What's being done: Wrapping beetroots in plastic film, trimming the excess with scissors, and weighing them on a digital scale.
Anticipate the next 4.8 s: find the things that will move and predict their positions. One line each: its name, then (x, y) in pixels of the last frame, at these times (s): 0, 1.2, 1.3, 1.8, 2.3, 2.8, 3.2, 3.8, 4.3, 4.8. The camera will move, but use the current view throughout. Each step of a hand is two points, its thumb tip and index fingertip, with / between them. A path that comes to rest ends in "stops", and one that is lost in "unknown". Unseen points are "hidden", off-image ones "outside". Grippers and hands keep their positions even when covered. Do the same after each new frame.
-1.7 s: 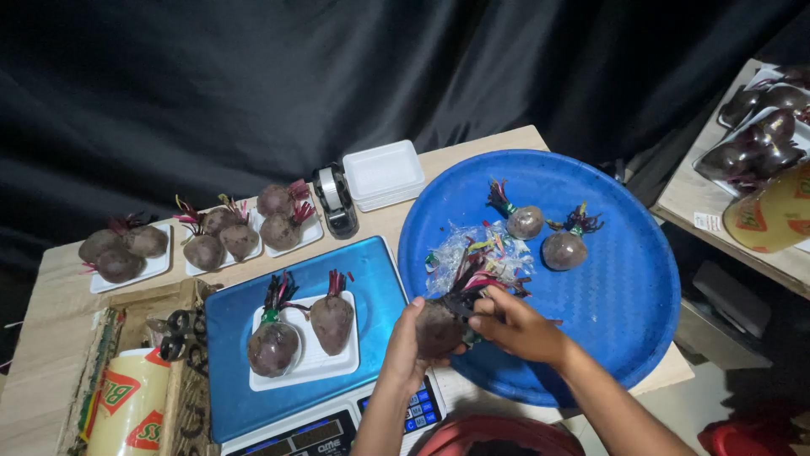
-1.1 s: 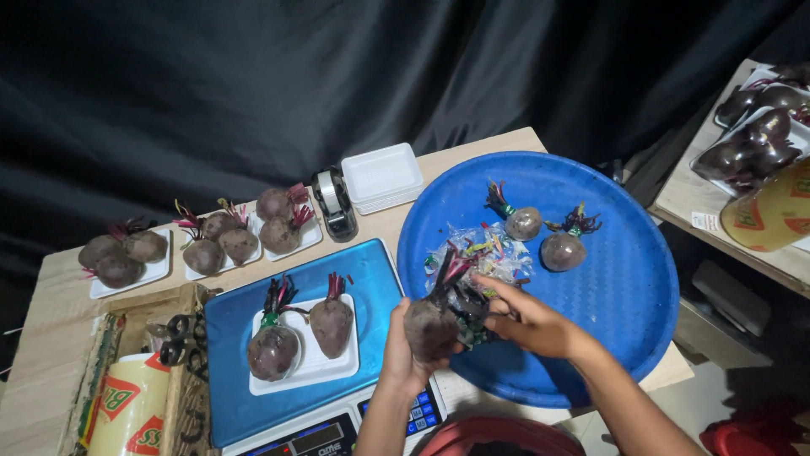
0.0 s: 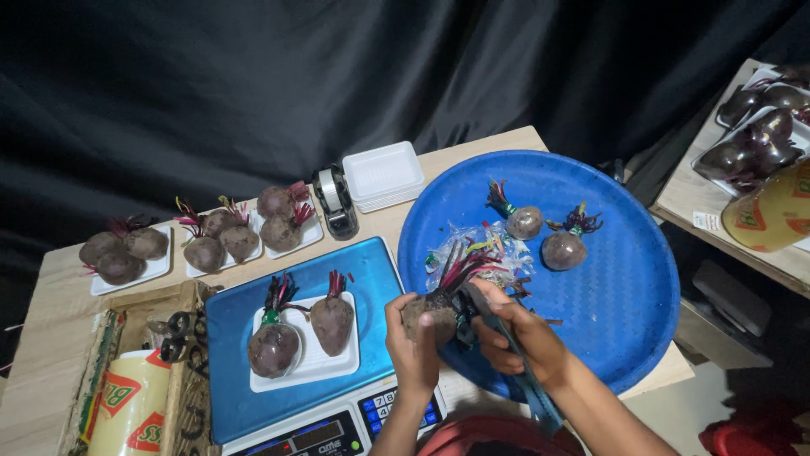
blue utility knife: (518, 352) (531, 352) (530, 359) (525, 357) (527, 354) (520, 340) (508, 331) (529, 337) (532, 347) (518, 354)
left hand: (425, 318)/(416, 298) (413, 304)/(422, 303) (427, 308)/(419, 299) (452, 318)/(420, 298) (448, 319)/(422, 299) (437, 314)/(426, 300) (444, 316)/(432, 305) (408, 305)/(423, 299) (402, 300)/(443, 306) (413, 302)/(459, 312)
right hand: (490, 305)/(465, 275) (495, 302)/(485, 302) (492, 311)/(484, 287) (489, 296)/(487, 255) (492, 301)/(479, 275) (477, 319)/(465, 285) (470, 311)/(459, 293) (493, 288)/(486, 267) (501, 293)/(489, 261) (474, 316)/(457, 274)

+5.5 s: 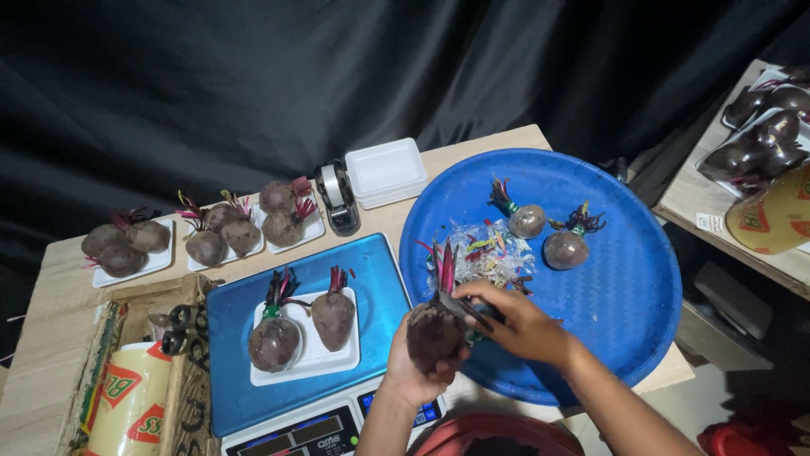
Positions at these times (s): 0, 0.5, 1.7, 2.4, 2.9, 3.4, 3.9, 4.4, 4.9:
bare beetroot with red stems: (434, 337) (442, 331) (437, 325) (442, 327) (442, 329) (437, 360) (410, 335) (315, 351) (260, 359)
blue utility knife: (499, 331) (527, 351) (496, 377) (484, 363) (492, 385) (490, 353) (416, 339) stops
left hand: (426, 307)/(470, 322) (422, 310)/(432, 305) (444, 310)/(443, 278) (452, 310)/(454, 291) (457, 322)/(462, 301) (433, 321)/(444, 311) (413, 336)/(391, 307) (350, 344)/(310, 326) (291, 349)/(243, 343)
right hand: (469, 317)/(452, 297) (503, 288)/(504, 290) (465, 317)/(452, 283) (466, 305)/(459, 288) (472, 306)/(475, 297) (479, 306)/(493, 276) (437, 315)/(423, 306) (386, 341)/(376, 327) (357, 281)/(351, 272)

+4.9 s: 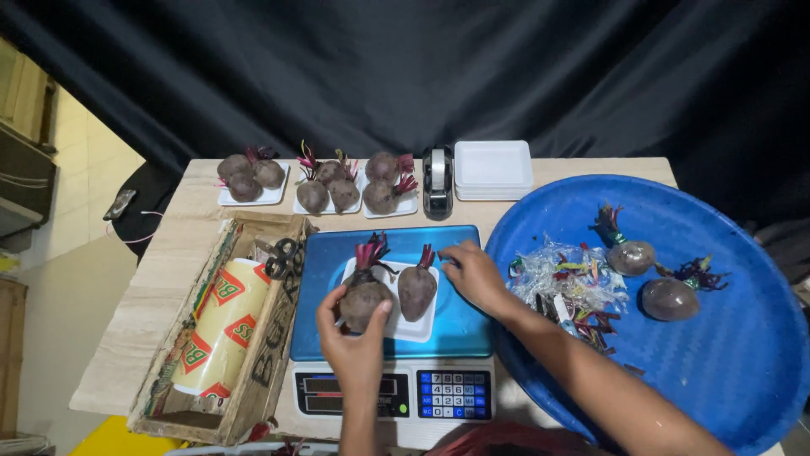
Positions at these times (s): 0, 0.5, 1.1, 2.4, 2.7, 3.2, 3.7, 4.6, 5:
bare beetroot with red stems: (364, 304) (390, 252) (462, 280) (369, 299) (378, 293) stops
round beetroot with long stems: (359, 298) (359, 298) (359, 298) (309, 321) (389, 312) (484, 327) (468, 334) (464, 326) (447, 312)
green tape tie: (365, 268) (365, 268) (365, 268) (290, 287) (383, 274) (501, 295) (482, 302) (518, 310) (629, 276)
clear plastic film: (363, 298) (363, 298) (363, 298) (309, 321) (391, 312) (488, 325) (471, 330) (465, 322) (450, 306)
left hand: (386, 305)/(345, 286) (410, 255)/(374, 229) (482, 281)/(440, 250) (290, 331)/(290, 312) (381, 319)/(377, 278) (457, 305)/(505, 306) (445, 324)/(464, 299) (444, 297)/(482, 301) (423, 287)/(465, 295)
right hand: (443, 265)/(439, 254) (454, 270)/(453, 262) (500, 293)/(489, 269) (350, 299)/(389, 293) (454, 292)/(476, 298) (555, 318)/(550, 317) (510, 304)/(507, 310) (573, 315)/(574, 326) (651, 262)/(655, 265)

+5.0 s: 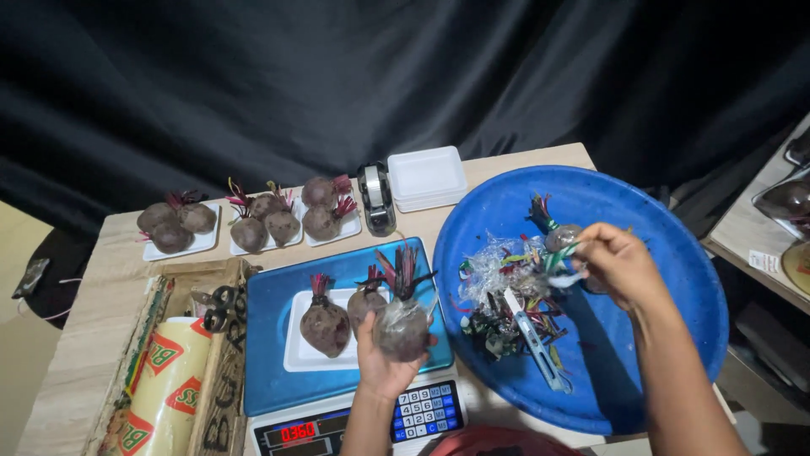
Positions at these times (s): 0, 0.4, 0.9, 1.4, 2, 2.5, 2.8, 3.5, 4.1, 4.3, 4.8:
round beetroot with long stems: (401, 331) (436, 324) (465, 327) (469, 347) (459, 327) (439, 309) (437, 304) (472, 331) (473, 311) (469, 307) (476, 312)
clear plastic film: (402, 324) (437, 319) (468, 321) (465, 343) (463, 321) (449, 324) (454, 319) (465, 313) (473, 307) (474, 315) (481, 332)
left hand: (374, 310)/(417, 310) (406, 303)/(438, 299) (436, 306)/(453, 299) (445, 310)/(495, 333) (428, 301)/(448, 303) (403, 292)/(438, 290) (401, 291)/(425, 281) (452, 303)/(468, 292) (448, 303)/(459, 291) (444, 301)/(450, 289) (448, 298)/(463, 283)
right hand: (577, 245)/(580, 247) (546, 277)/(535, 298) (488, 298)/(485, 300) (495, 280)/(496, 292) (485, 314)/(483, 311) (470, 369)/(466, 365) (496, 349)/(483, 332) (451, 305)/(453, 303) (488, 320)/(487, 299) (473, 347)/(473, 349) (501, 318)/(499, 283)

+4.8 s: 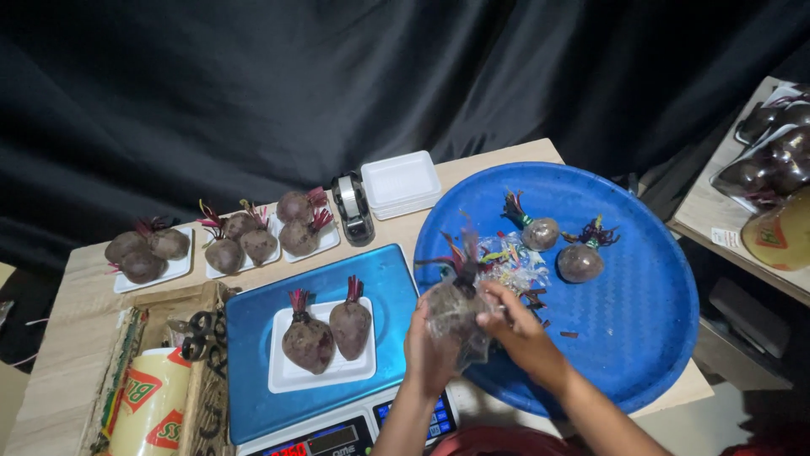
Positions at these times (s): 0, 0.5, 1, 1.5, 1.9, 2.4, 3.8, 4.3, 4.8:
round beetroot with long stems: (456, 313) (474, 314) (500, 298) (454, 316) (443, 326) (452, 336) (449, 327) (450, 330) (442, 326)
blue utility knife: (517, 329) (517, 329) (517, 329) (517, 329) (520, 317) (534, 295) (544, 352) (546, 359) (557, 357)
clear plastic film: (463, 332) (472, 336) (507, 324) (517, 291) (493, 268) (493, 268) hidden hidden hidden
left hand: (429, 301)/(442, 285) (448, 314)/(444, 318) (439, 315)/(435, 294) (442, 317)/(434, 295) (416, 320)/(437, 307) (436, 325)/(446, 309) (481, 338)/(437, 296) (480, 343)/(439, 299) (476, 338)/(428, 297)
right hand: (481, 316)/(477, 281) (485, 315)/(484, 296) (511, 312)/(527, 287) (533, 275)/(534, 281) (514, 334)/(519, 320) (515, 323)/(524, 325) (508, 337)/(491, 284) (503, 338)/(490, 288) (501, 336)/(490, 283)

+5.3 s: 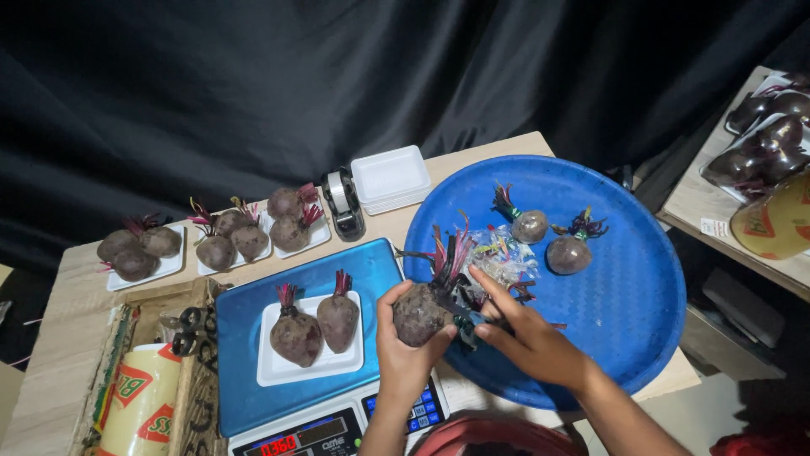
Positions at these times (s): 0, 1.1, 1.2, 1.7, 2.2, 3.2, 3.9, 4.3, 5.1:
round beetroot with long stems: (421, 315) (430, 325) (427, 322) (433, 324) (440, 327) (434, 330) (425, 327) (434, 332) (423, 329)
blue utility knife: (491, 327) (497, 315) (507, 318) (503, 323) (498, 317) (495, 324) (506, 326) (500, 324) (505, 313)
left hand: (455, 326)/(411, 286) (418, 320)/(425, 297) (414, 315)/(421, 297) (407, 304)/(443, 296) (420, 308)/(436, 299) (416, 312)/(448, 307) (398, 301)/(442, 304) (405, 307)/(458, 314) (396, 303)/(445, 311)
right hand: (479, 326)/(473, 265) (490, 322)/(477, 262) (498, 324)/(482, 270) (489, 325)/(472, 272) (478, 319)/(464, 286) (484, 324)/(477, 267) (497, 329)/(482, 267) (485, 325)/(474, 270) (490, 319)/(464, 288)

